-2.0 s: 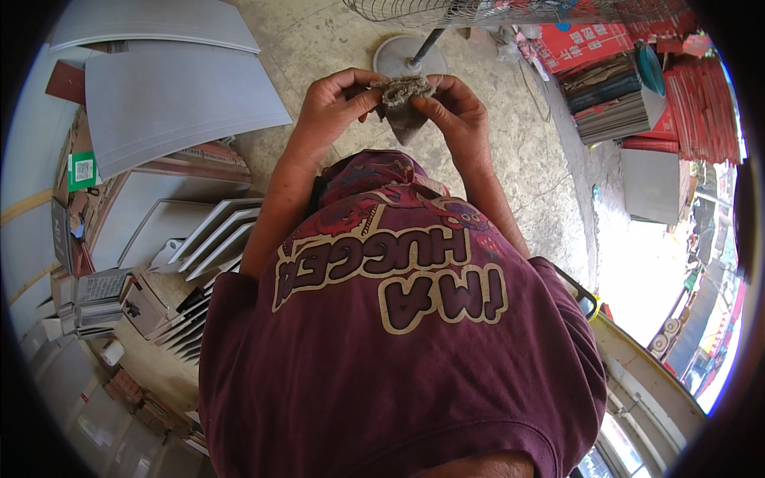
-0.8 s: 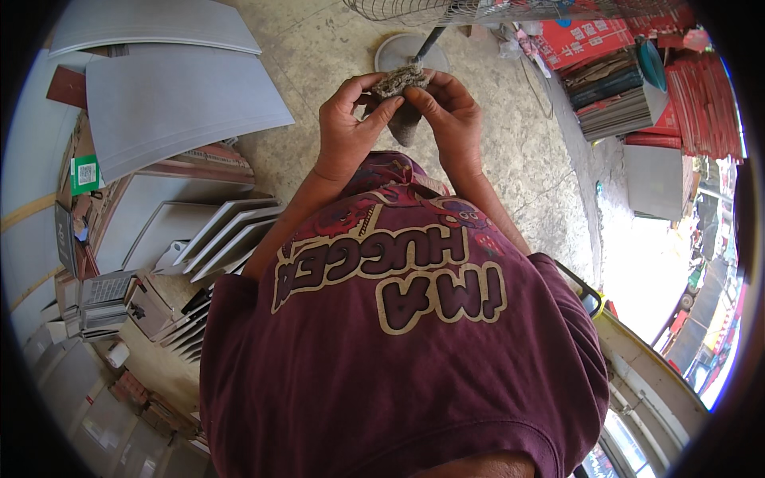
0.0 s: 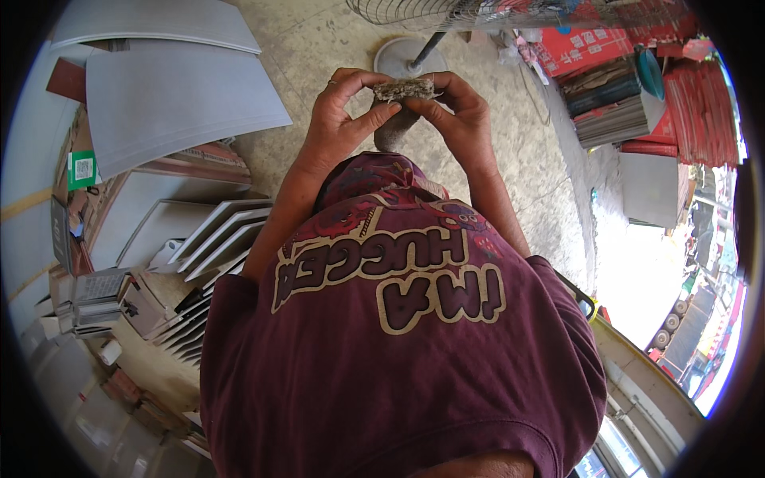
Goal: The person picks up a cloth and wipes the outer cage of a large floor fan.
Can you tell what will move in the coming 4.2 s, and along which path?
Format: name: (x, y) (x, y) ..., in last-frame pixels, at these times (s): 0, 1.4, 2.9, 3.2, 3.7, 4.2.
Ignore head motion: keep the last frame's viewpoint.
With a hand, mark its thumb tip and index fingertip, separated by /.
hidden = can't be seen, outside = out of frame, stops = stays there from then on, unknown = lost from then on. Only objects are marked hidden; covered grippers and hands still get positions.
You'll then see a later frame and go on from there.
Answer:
gray-brown folded cloth: (400, 105) (390, 94) (397, 75) (421, 53) (414, 54) outside
left hand: (393, 109)/(386, 78) (379, 62)/(380, 45) (403, 46)/(397, 36) (424, 20)/outside outside outside
right hand: (411, 105)/(417, 85) (388, 136)/(393, 112) (426, 73)/(437, 50) (408, 116)/(409, 71) (478, 117)/(471, 94) (582, 32)/(590, 14)

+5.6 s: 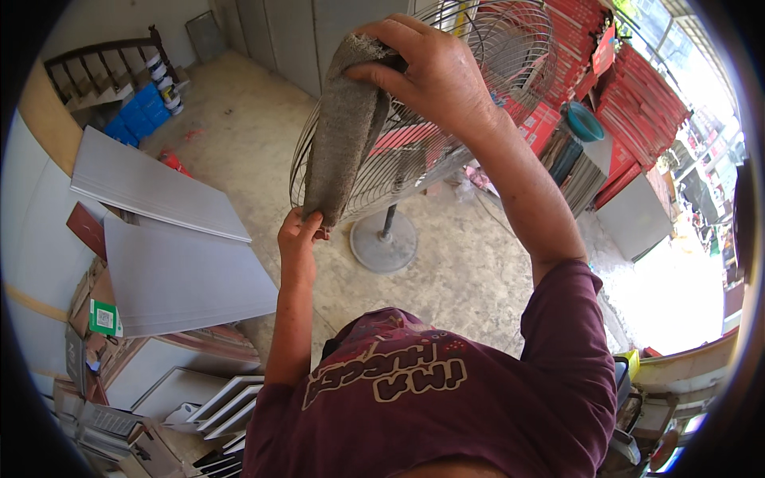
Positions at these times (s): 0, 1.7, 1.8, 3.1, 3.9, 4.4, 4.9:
gray-brown folded cloth: (342, 137) (503, 9) (505, 7) (537, 93) (517, 100) (516, 83) (481, 91)
left hand: (316, 212)/(315, 212) outside outside (558, 72)/(559, 65) (553, 70)/(551, 65) (552, 40)/(551, 30) (500, 54)/(507, 39)
right hand: (361, 72)/(367, 34) (571, 16)/(569, 8) (572, 18)/(570, 10) (535, 115)/(530, 116) (498, 131)/(489, 136) (496, 123)/(488, 124) (481, 129)/(475, 127)

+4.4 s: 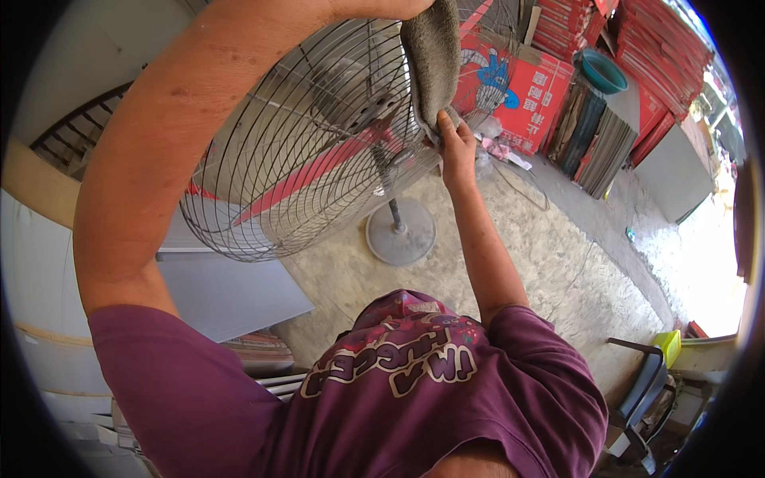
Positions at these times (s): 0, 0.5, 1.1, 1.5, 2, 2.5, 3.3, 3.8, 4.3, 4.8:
gray-brown folded cloth: (433, 60) (361, 100) (284, 233) (303, 241) (274, 264) (262, 264) (226, 211) (236, 141) (279, 62) outside
left hand: outside (280, 81)/(263, 63) (229, 268)/(210, 264) (287, 271)/(287, 273) (316, 250)/(317, 254) (308, 250)/(312, 250) (278, 252)/(286, 243) (262, 251)/(262, 248) (233, 186)/(202, 195) (334, 7)/outside
right hand: (443, 112)/(437, 113) (415, 129)/(414, 125) (350, 179)/(358, 167) (314, 226)/(313, 209) (259, 280)/(239, 277) (215, 267)/(212, 264) (176, 184)/(168, 164) (212, 37)/(224, 0) outside outside

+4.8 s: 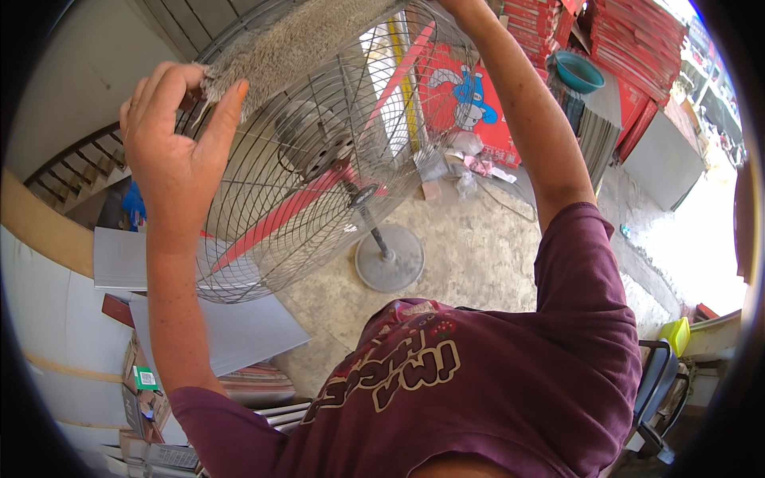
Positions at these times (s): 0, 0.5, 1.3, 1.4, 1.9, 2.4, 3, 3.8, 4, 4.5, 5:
gray-brown folded cloth: (299, 42) (428, 29) (436, 139) (427, 149) (432, 128) (414, 99) (368, 105) (288, 167) (262, 201) (247, 280) (287, 271)
left hand: (239, 90)/(209, 83) (408, 6)/outside (447, 94)/(451, 91) (446, 101)/(452, 97) (460, 71)/(462, 62) (437, 23)/(433, 12) (373, 22)/(362, 4) (209, 145)/(191, 135) (188, 216)/(172, 207) (198, 301)/(182, 301) (269, 298)/(268, 301)
right hand: outside (466, 28)/(467, 32) (429, 166)/(425, 173) (415, 178)/(410, 187) (408, 171)/(396, 179) (394, 160)/(383, 169) (368, 170)/(359, 175) (341, 193)/(335, 190) (337, 201)/(334, 198) (309, 236)/(313, 226) (305, 253)/(305, 236)

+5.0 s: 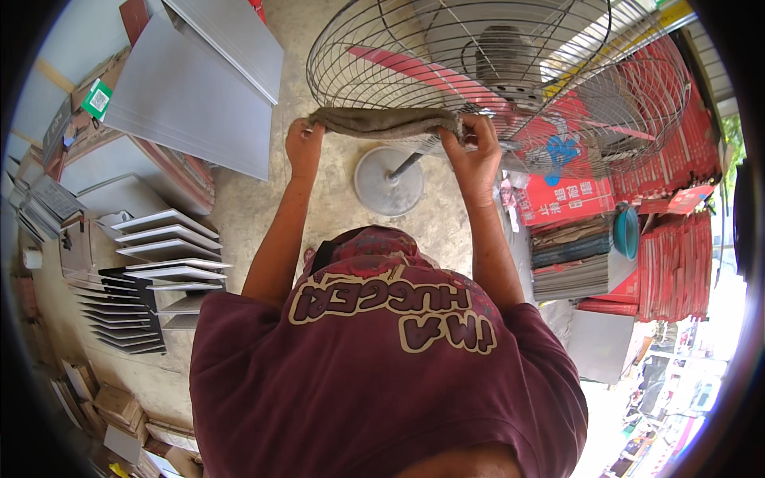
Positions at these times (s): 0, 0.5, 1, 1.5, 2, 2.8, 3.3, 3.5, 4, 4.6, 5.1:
gray-brown folded cloth: (385, 122) (349, 130) (335, 131) (326, 88) (397, 35) (597, 54) (638, 103) (643, 110) (634, 141) (589, 174) (505, 164)
left hand: (320, 122)/(314, 123) (365, 140)/(367, 143) (372, 139)/(375, 143) (363, 132)/(373, 131) (370, 121)/(381, 110) (469, 111)/(457, 96) (584, 119)/(597, 102) (613, 134)/(628, 123) (635, 158)/(646, 156) (604, 172)/(606, 175) (570, 168)/(569, 166)
right hand: (443, 132)/(460, 123) (358, 137)/(350, 116) (300, 91)/(298, 85) (334, 31)/(335, 23) outside (681, 43)/(684, 38) (695, 99)/(694, 90) (686, 112)/(684, 105) (650, 150)/(645, 144) (578, 179)/(573, 177) (470, 164)/(462, 165)

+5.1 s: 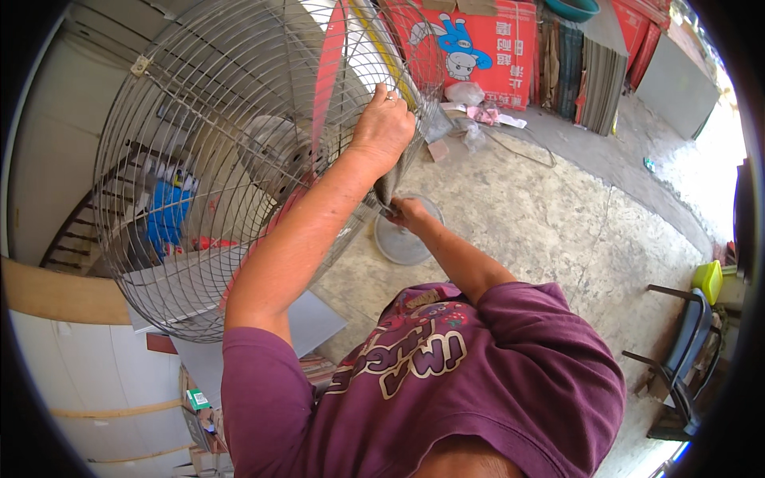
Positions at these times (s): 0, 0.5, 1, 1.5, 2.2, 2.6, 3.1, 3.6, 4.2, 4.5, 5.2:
gray-brown folded cloth: (387, 179) (386, 161) (360, 131) (296, 147) (232, 244) (242, 290) (282, 288) (298, 278) (280, 327) (291, 320) (259, 324)
left hand: (399, 123)/(399, 120) (391, 90)/(396, 90) (345, 55)/(342, 43) (218, 95)/(201, 84) (160, 287)/(142, 290) (197, 336)/(185, 345) (266, 325)/(258, 329) (300, 300)/(298, 298) (314, 285)/(321, 283) (321, 281)/(331, 279) (309, 296)/(311, 291)
right hand: (389, 196)/(388, 203) (371, 201)/(364, 205) (349, 194)/(339, 200) (327, 203)/(320, 209) (309, 231)/(309, 228) (311, 233)/(311, 227) (310, 235)/(312, 224) (302, 265)/(297, 253) (260, 356)/(245, 359) (249, 341)/(244, 343) (212, 346)/(208, 343)

